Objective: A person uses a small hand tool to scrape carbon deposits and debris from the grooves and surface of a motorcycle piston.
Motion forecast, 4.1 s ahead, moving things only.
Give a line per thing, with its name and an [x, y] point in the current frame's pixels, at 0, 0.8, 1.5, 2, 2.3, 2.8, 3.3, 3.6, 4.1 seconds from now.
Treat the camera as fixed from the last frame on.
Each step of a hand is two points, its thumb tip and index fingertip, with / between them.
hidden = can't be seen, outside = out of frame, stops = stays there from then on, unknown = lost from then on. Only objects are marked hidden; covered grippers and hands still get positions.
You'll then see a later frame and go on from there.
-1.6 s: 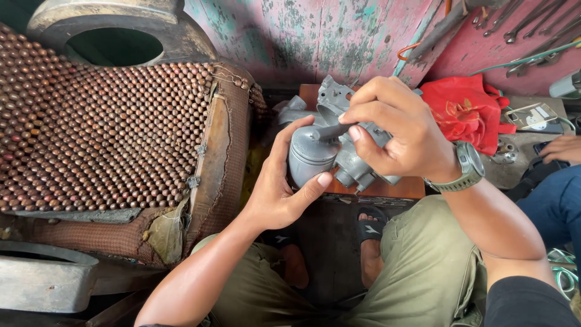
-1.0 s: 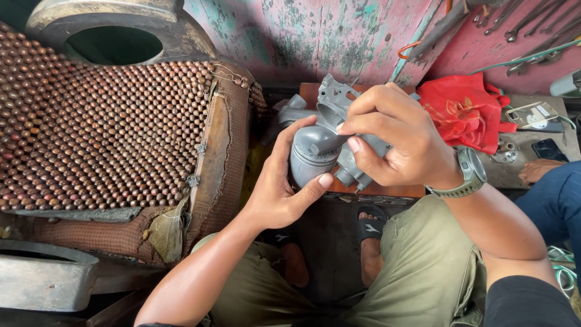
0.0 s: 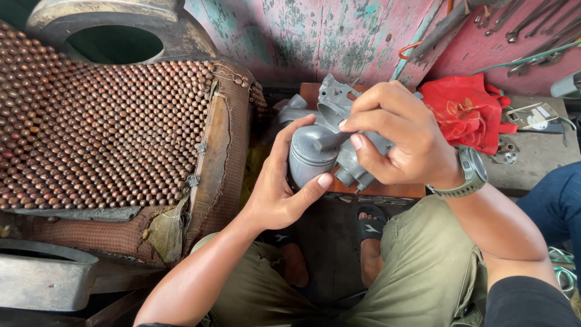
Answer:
thin flat metal scraper blade: [340, 138] [341, 140] [340, 138] [339, 132] [341, 127] [340, 136] [341, 126] [341, 130] [339, 132]
right hand: [356, 133]/[346, 125] [357, 137]/[346, 129] [356, 134]/[345, 126] [355, 127]/[346, 121] [357, 124]/[348, 117] [357, 131]/[346, 124] [356, 121]/[348, 116] [357, 125]/[348, 119] [355, 127]/[346, 122]

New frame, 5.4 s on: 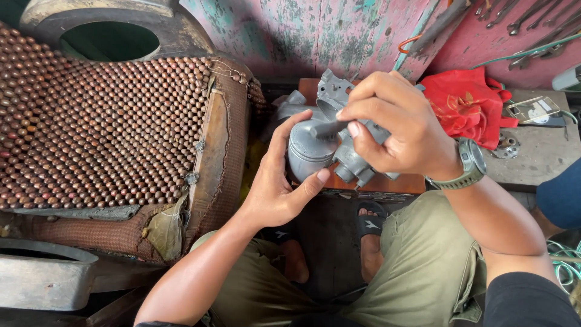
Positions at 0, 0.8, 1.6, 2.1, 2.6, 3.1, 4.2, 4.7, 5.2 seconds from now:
gray metal piston: [311, 148] [313, 149] [316, 151] [321, 157] [322, 164] [321, 168] [317, 160] stops
thin flat metal scraper blade: [336, 126] [336, 126] [335, 132] [332, 144] [333, 136] [331, 152] [331, 145] [333, 136] [331, 145]
left hand: [325, 171]/[309, 115] [327, 173]/[311, 116] [328, 176]/[314, 117] [331, 181]/[324, 122] [331, 186]/[327, 127] [344, 194]/[320, 135] [339, 182]/[320, 132] stops
right hand: [353, 122]/[342, 115] [352, 122]/[343, 116] [352, 126]/[341, 121] [349, 135]/[339, 134] [350, 129]/[340, 124] [347, 143]/[339, 141] [347, 138]/[337, 133] [347, 129]/[338, 124] [347, 136]/[337, 131]

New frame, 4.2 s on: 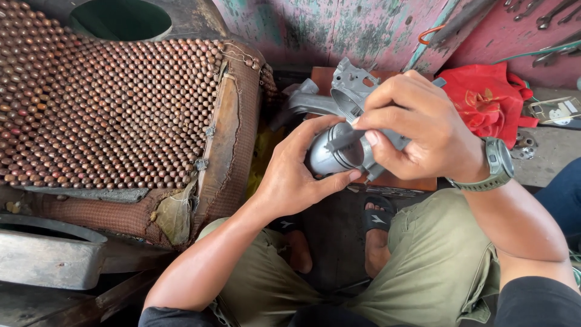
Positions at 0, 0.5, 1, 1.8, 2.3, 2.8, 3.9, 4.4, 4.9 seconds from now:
thin flat metal scraper blade: [352, 136] [355, 126] [352, 135] [355, 123] [354, 126] [354, 126] [352, 132] [354, 117] [353, 127]
left hand: [357, 175]/[340, 122] [357, 175]/[340, 122] [358, 174]/[340, 120] [357, 172]/[340, 119] [356, 172]/[339, 118] [355, 170]/[337, 116] stops
right hand: [370, 129]/[359, 123] [371, 120]/[361, 114] [370, 127]/[359, 122] [371, 117]/[362, 112] [372, 120]/[361, 113] [371, 119]/[361, 113] [371, 125]/[359, 119] [370, 111]/[361, 106] [368, 122]/[359, 115]

